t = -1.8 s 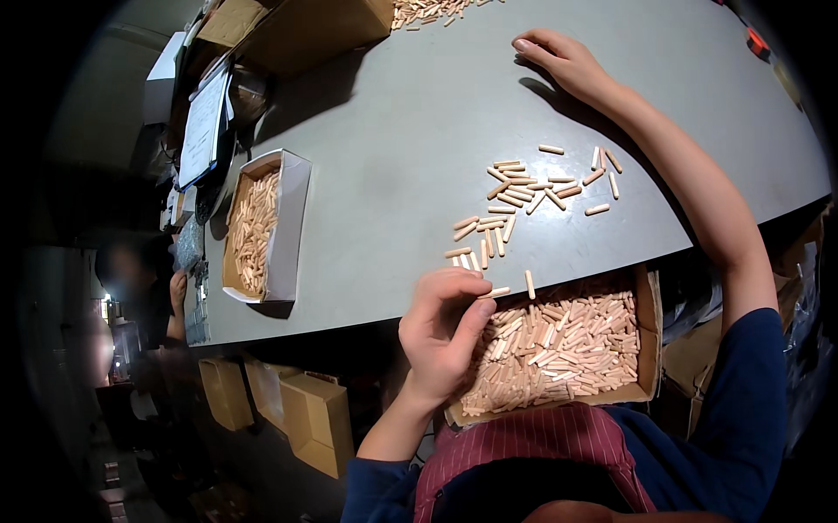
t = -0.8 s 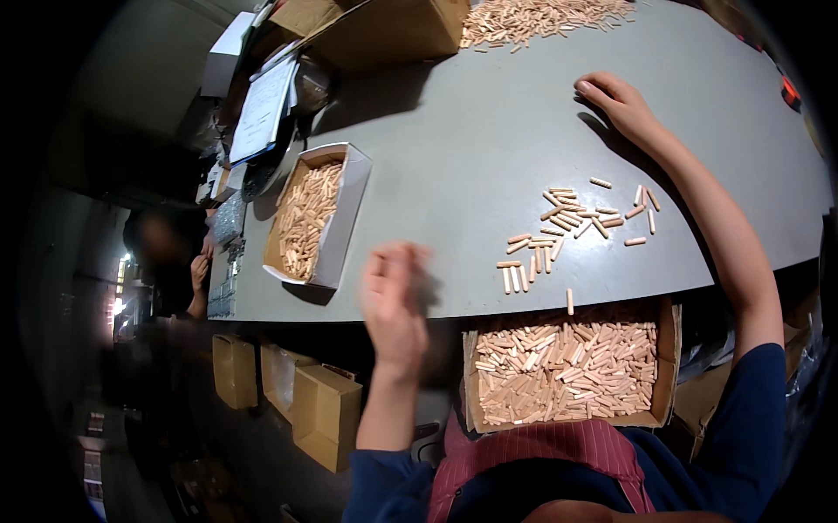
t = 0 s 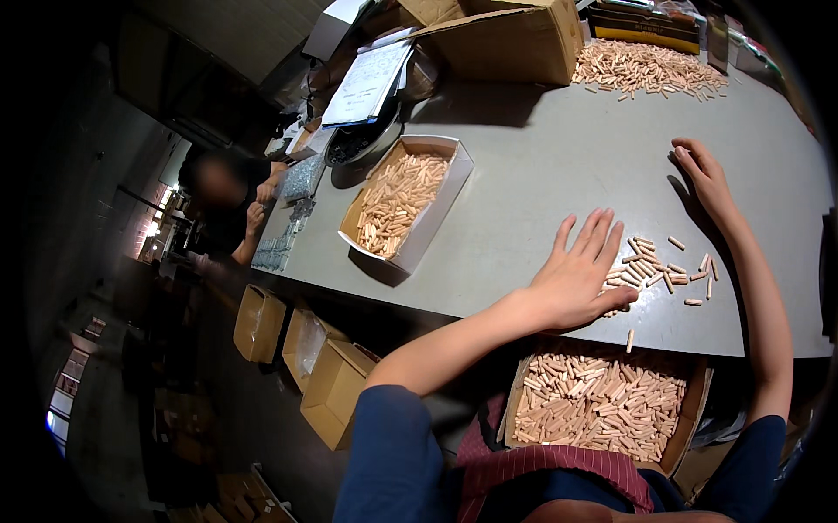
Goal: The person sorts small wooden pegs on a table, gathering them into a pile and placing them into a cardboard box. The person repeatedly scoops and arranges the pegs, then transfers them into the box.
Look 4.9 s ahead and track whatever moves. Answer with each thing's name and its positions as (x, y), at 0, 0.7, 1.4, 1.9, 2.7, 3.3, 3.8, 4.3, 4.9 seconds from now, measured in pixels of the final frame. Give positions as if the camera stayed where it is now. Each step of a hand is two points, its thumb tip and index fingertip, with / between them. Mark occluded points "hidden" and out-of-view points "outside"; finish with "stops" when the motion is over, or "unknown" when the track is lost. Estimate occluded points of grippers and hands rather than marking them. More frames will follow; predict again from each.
bunch of wooden pegs: (644, 271) (652, 276) (642, 318) hidden hidden hidden hidden hidden hidden
left hand: (630, 296)/(613, 223) (656, 167)/(670, 186) (714, 283)/(702, 322) (528, 316)/(584, 343) (594, 419)/(604, 365) (655, 448)/(677, 396) (607, 384)/(637, 356) (612, 166)/(569, 116) (641, 93)/(617, 53)
right hand: (679, 150)/(672, 145) (695, 126)/(677, 138) (686, 128)/(672, 151) (694, 132)/(681, 150) (687, 133)/(675, 146) (692, 131)/(680, 150) (695, 137)/(683, 158) (678, 150)/(694, 131) (661, 171)/(681, 133)

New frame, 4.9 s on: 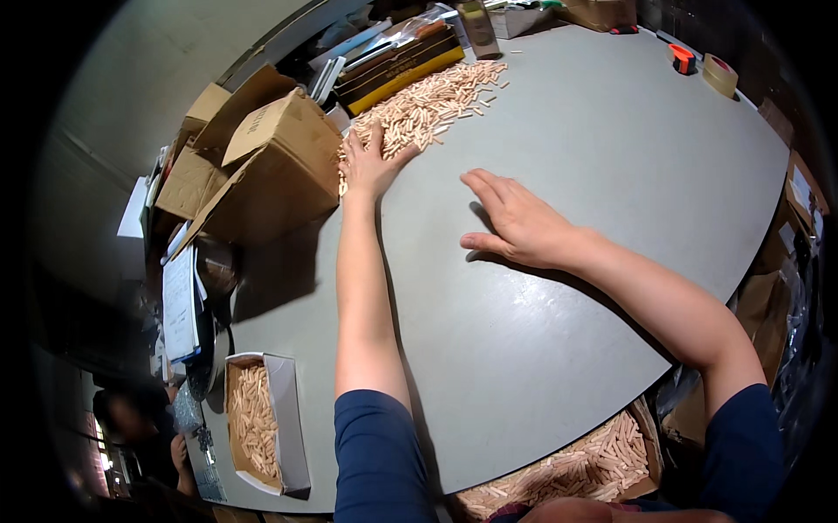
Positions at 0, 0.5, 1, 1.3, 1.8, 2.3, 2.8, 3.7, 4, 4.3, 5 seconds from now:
bunch of wooden pegs: (382, 144) (393, 161) (429, 262) (423, 298) (418, 327) (432, 327) (426, 311) (449, 339) (450, 333) (450, 324) (450, 316)
left hand: (416, 150)/(376, 121) (412, 173)/(409, 154) (488, 286)/(463, 243) (484, 361)/(463, 309) (466, 416)/(417, 364) (530, 384)/(480, 329) (389, 348)/(365, 312) (491, 433)/(442, 382) (495, 419)/(444, 368) (495, 400)/(447, 351) (518, 392)/(499, 331)
right hand: (468, 242)/(469, 178) (466, 218)/(467, 190) (459, 257)/(451, 216) (460, 297)/(440, 243) (464, 360)/(428, 308) (460, 204)/(453, 192) (457, 288)/(435, 244) (455, 229)/(442, 233) (460, 266)/(447, 255) (464, 305)/(459, 299) (463, 228)/(455, 232)

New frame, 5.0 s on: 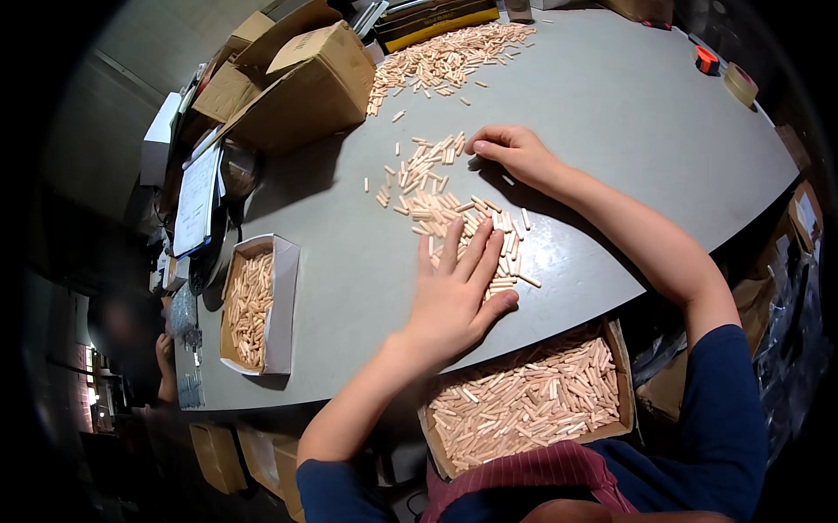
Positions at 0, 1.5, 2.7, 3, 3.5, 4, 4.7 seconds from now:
bunch of wooden pegs: (452, 216) (473, 238) (461, 217) (470, 221) (455, 215) (463, 210) (438, 201)
left hand: (503, 296)/(493, 233) (454, 370)/(483, 346) (503, 312)/(498, 240) (514, 371)/(513, 289) (501, 328)/(492, 254) (535, 316)/(547, 249) (432, 258)/(468, 243)
right hand: (474, 148)/(467, 152) (463, 155)/(453, 167) (467, 136)/(456, 149) (466, 140)/(456, 159) (468, 131)/(457, 145) (471, 128)/(462, 147) (474, 126)/(465, 144)

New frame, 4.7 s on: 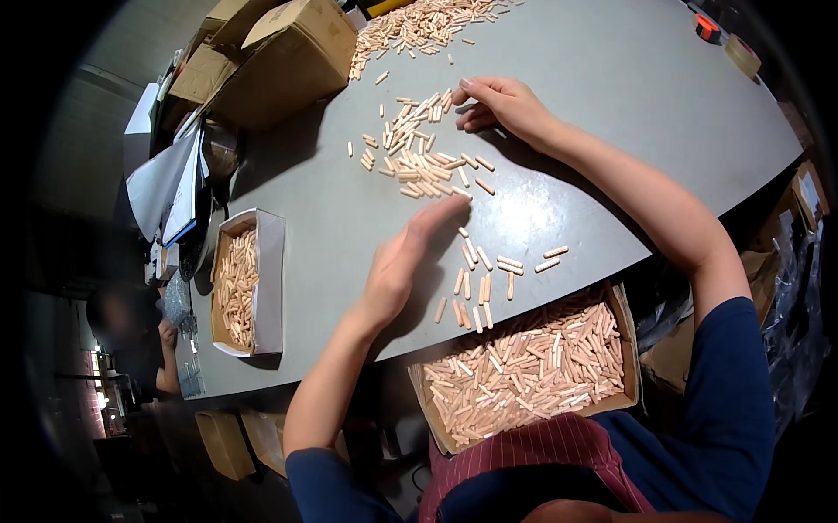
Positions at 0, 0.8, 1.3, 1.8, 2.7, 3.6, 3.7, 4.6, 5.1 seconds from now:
bunch of wooden pegs: (426, 165) (426, 165) (440, 155) (454, 184) (463, 183) stops
left hand: (419, 220)/(459, 203) (407, 200)/(434, 184) (425, 129)/(426, 105) (428, 191)/(425, 158) (424, 238)/(422, 228) (308, 283)/(295, 254) (330, 281)/(316, 249) (451, 371)/(476, 318) (340, 144)/(306, 141)
right hand: (462, 81)/(453, 102) (466, 80)/(460, 105) (468, 83)/(455, 98) (461, 90)/(450, 103) (450, 109)/(445, 118) (465, 97)/(456, 104) (466, 97)/(456, 104) (462, 94)/(456, 108) (463, 81)/(455, 90)

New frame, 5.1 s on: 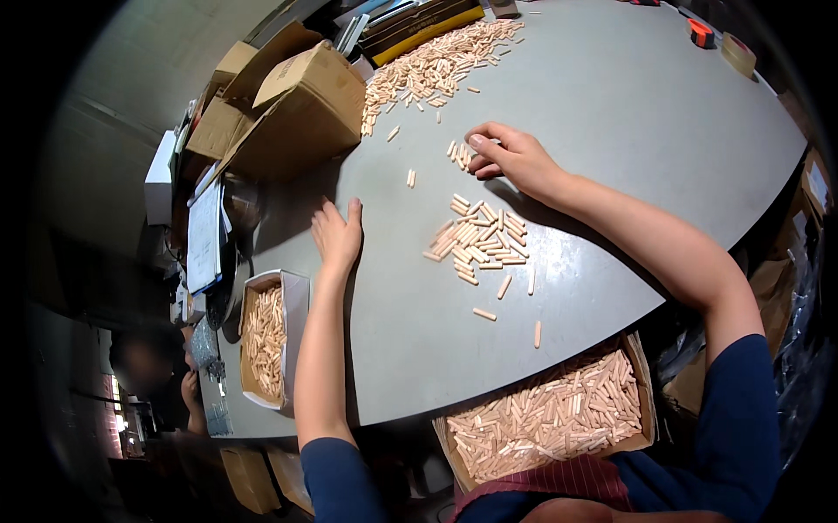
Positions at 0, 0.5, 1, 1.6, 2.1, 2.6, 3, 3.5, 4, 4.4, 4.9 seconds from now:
bunch of wooden pegs: (483, 238) (483, 238) (483, 238) (483, 238) (483, 238) (483, 238) (483, 238) (480, 244) (487, 267) (497, 269) (497, 293)
left hand: (358, 202)/(325, 198) (434, 234)/(429, 217) (393, 252)/(394, 249) (345, 279)/(338, 256) (453, 217)/(438, 209) (417, 224)/(413, 225) (234, 329)/(230, 323) (416, 213)/(411, 198) (425, 230)/(454, 216) (457, 294)/(464, 260) (386, 319)/(400, 290)
right hand: (470, 138)/(464, 145) (468, 152)/(464, 163) (469, 161)/(462, 163) (474, 161)/(466, 160) (473, 171)/(465, 171) (473, 169)/(463, 171) (475, 167)/(462, 165) (451, 178)/(438, 169) (483, 105)/(464, 141) (476, 122)/(460, 152) (473, 125)/(464, 155)

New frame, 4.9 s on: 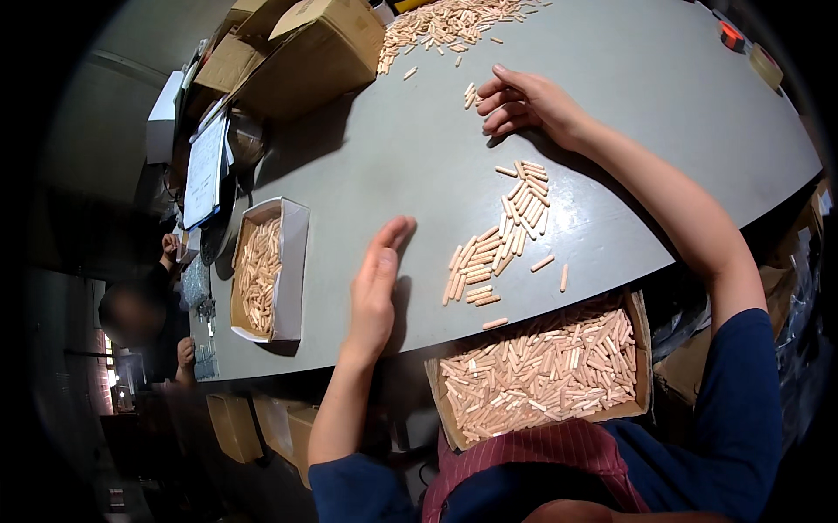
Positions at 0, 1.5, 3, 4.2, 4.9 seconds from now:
bunch of wooden pegs: (504, 233) (504, 233) (574, 298) hidden hidden
small wooden peg: (495, 323) (534, 314) hidden hidden hidden
left hand: (387, 247)/(403, 222) (532, 317)/(525, 304) (562, 294)/(584, 289) (492, 89)/(415, 58) (473, 36)/(455, 19)
right hand: (494, 68)/(482, 97) (478, 93)/(473, 110) (482, 76)/(476, 105) (502, 64)/(503, 62) (491, 76)/(490, 86)

